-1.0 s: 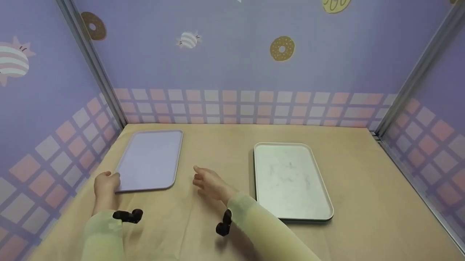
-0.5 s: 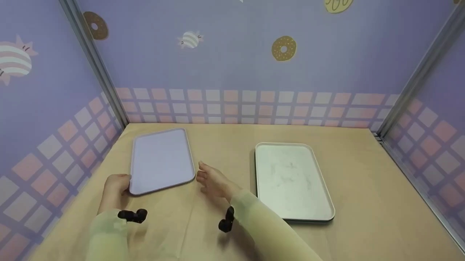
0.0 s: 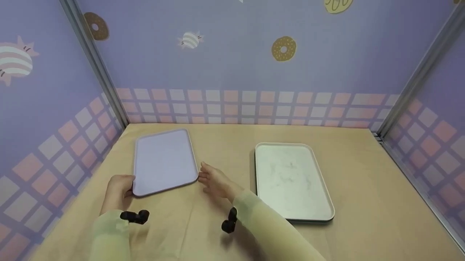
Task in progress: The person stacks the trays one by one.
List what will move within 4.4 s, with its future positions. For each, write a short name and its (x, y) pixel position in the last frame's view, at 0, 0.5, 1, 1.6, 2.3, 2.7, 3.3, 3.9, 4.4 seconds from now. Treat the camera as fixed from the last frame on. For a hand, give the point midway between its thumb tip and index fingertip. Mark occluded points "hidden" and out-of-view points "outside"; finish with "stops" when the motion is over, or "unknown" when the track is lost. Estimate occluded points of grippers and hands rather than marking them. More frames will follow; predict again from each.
purple tray: (165, 162) (173, 166) (176, 168) (179, 170) (183, 173) (184, 174) (186, 174) (188, 171) (196, 165)
left hand: (131, 175) (141, 179) (139, 174) (150, 175) (150, 174) (151, 174) (153, 173) (155, 171) (162, 164)
right hand: (199, 164) (210, 168) (212, 168) (212, 164) (212, 169) (213, 170) (215, 172) (219, 169) (226, 164)

